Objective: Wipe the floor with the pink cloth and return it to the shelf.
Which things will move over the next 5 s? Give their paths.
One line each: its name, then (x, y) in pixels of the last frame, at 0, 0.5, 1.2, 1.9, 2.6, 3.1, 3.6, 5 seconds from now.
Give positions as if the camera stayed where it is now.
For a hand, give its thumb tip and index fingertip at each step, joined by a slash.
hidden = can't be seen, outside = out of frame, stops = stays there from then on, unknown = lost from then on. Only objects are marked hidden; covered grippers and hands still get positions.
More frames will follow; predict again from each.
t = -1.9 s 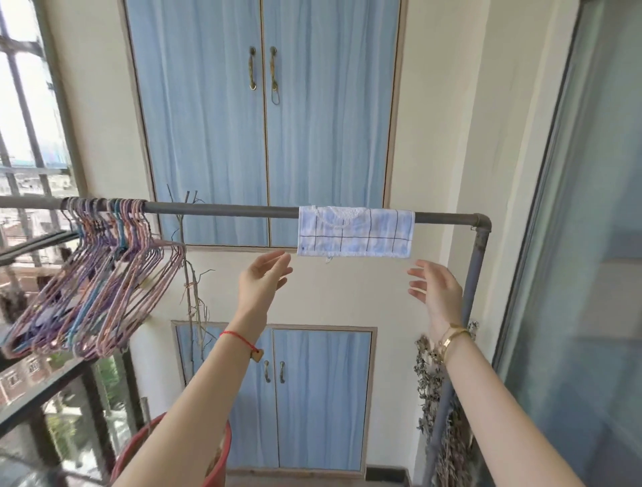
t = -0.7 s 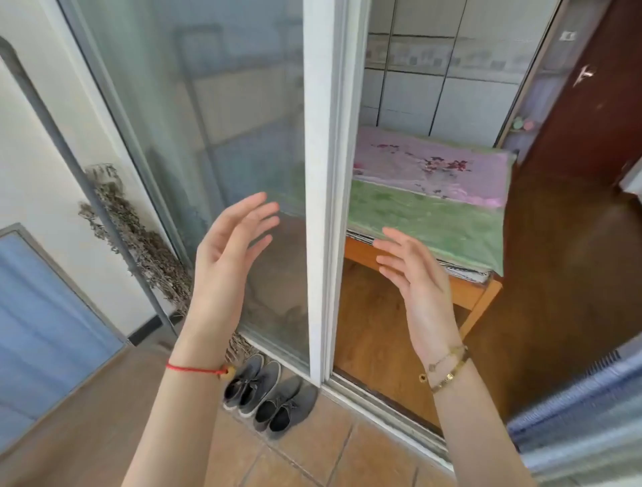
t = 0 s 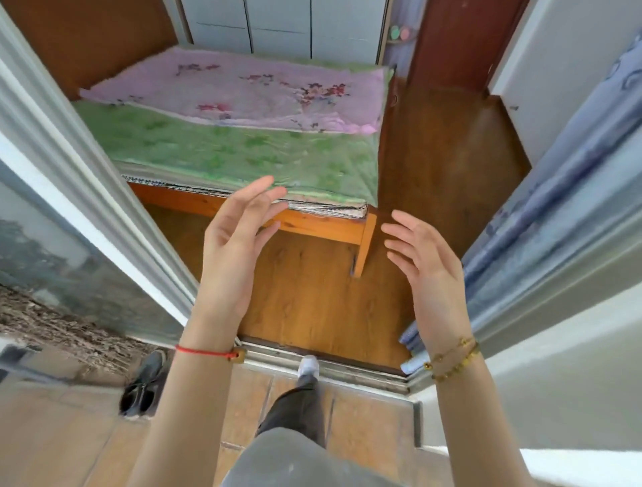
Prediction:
left hand: (264, 196)/(273, 178) (380, 57)/(386, 49) (462, 16)/(466, 13) outside outside outside outside outside
right hand: (420, 226)/(395, 214) (482, 107)/(464, 98) (529, 44)/(517, 42) (528, 22)/(521, 20) outside outside outside outside

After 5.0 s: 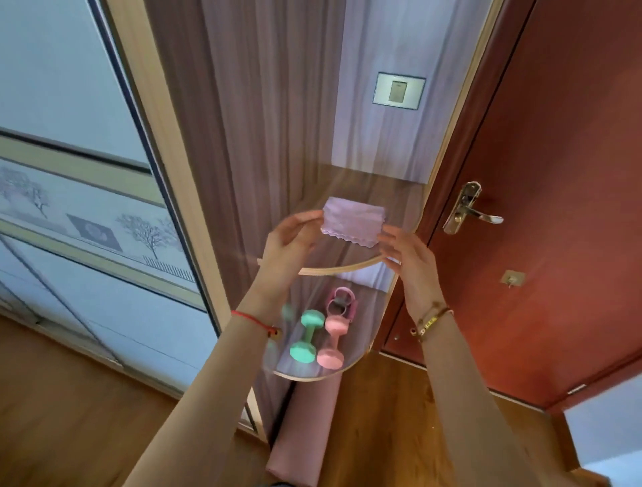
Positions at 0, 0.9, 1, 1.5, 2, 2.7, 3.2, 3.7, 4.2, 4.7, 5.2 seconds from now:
pink cloth with scalloped edges: (352, 221) (355, 219) (369, 219) (597, 414) outside outside outside outside outside outside outside
left hand: (319, 225)/(325, 217) (335, 214)/(329, 201) (350, 213)/(344, 197) (561, 378)/(571, 344) outside outside outside outside outside outside outside
right hand: (397, 236)/(380, 231) (379, 227)/(379, 228) (393, 228)/(398, 225) (631, 459)/outside outside outside outside outside outside outside outside

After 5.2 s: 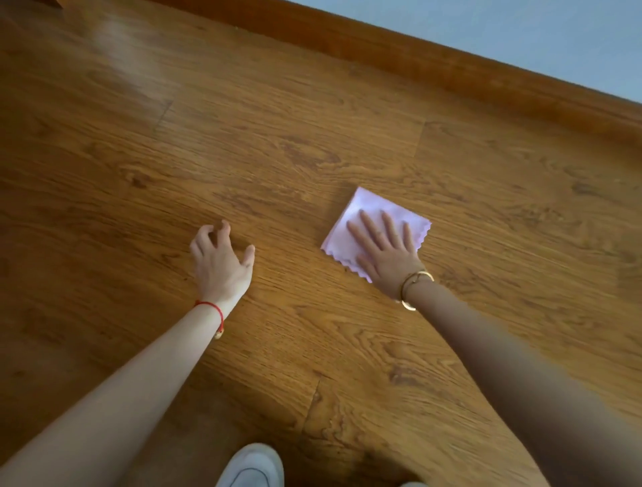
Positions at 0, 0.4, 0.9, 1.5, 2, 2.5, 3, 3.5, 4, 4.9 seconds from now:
pink cloth with scalloped edges: (375, 233) (344, 199) (331, 266) (459, 296) (466, 265) (382, 214) (364, 329) (562, 381) (532, 293) (627, 302)
left hand: (251, 247)/(223, 225) (228, 263)/(216, 235) (274, 259)/(274, 229) (345, 284)/(350, 250) (362, 274)/(365, 237) (294, 274)/(291, 233) (329, 290)/(332, 247) (465, 323)/(480, 283) (439, 306)/(446, 273) (460, 322)/(453, 270)
right hand: (360, 253)/(354, 223) (325, 213)/(321, 180) (314, 294)/(304, 257) (428, 315)/(438, 276) (440, 279)/(444, 247) (355, 233)/(359, 204) (353, 365)/(338, 326) (529, 399)/(533, 358) (500, 305)/(510, 270) (595, 304)/(609, 278)

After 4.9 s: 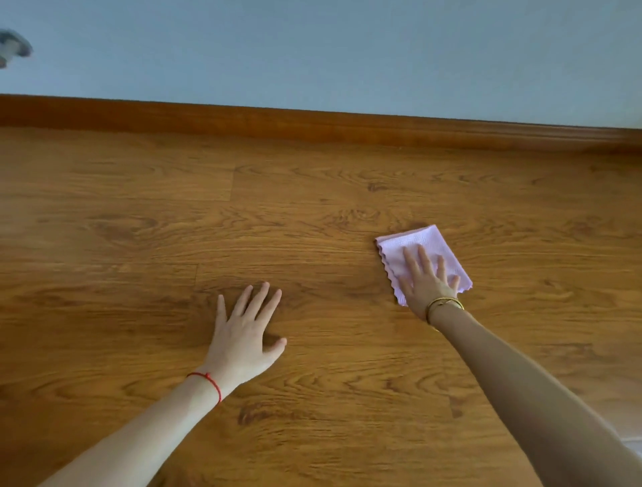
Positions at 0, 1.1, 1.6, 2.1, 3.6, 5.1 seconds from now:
pink cloth with scalloped edges: (422, 264) (358, 367) (529, 337) (452, 246) (556, 296) (359, 275)
left hand: (285, 335)/(277, 289) (300, 325)/(296, 283) (358, 309)/(356, 274) (315, 297)/(310, 263) (406, 307)/(403, 269) (256, 353)/(241, 307)
right hand: (403, 274)/(407, 249) (359, 413)/(341, 374) (511, 338)/(510, 311) (432, 249)/(435, 226) (537, 295)/(535, 268) (347, 293)/(335, 263)

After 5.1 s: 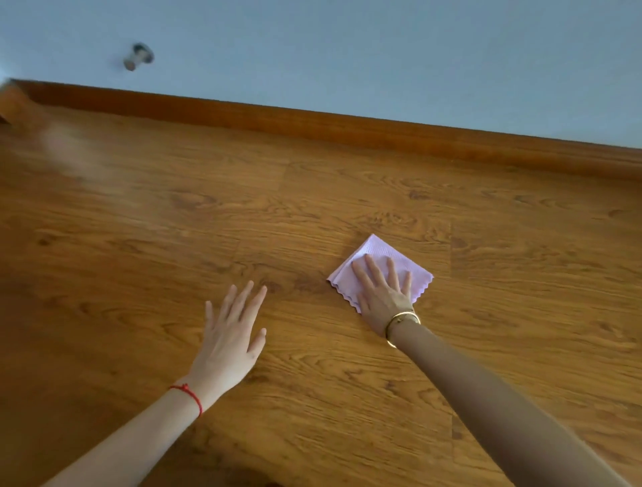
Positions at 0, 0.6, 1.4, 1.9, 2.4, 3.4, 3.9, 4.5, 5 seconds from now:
pink cloth with scalloped edges: (379, 277) (285, 364) (383, 352) (387, 325) (406, 237) hidden hidden hidden hidden
left hand: (266, 325)/(261, 281) (255, 331)/(253, 288) (353, 342)/(342, 311) (350, 315)/(350, 315) (365, 220)/(362, 204) unknown
right hand: (364, 292)/(357, 261) (286, 400)/(258, 364) (431, 336)/(436, 325) (422, 295)/(429, 298) (449, 214)/(451, 227) unknown

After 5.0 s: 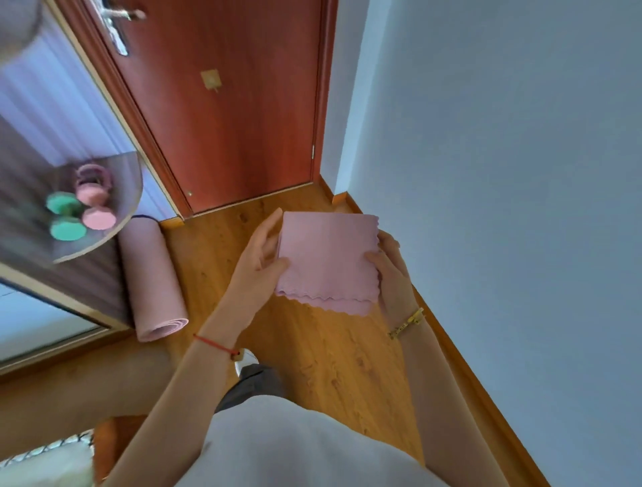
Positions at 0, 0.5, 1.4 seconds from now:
pink cloth with scalloped edges: (328, 260) (149, 155) outside
left hand: (289, 260)/(281, 211) (106, 171)/(89, 124) outside
right hand: (364, 248)/(362, 230) (175, 136)/(168, 123) outside

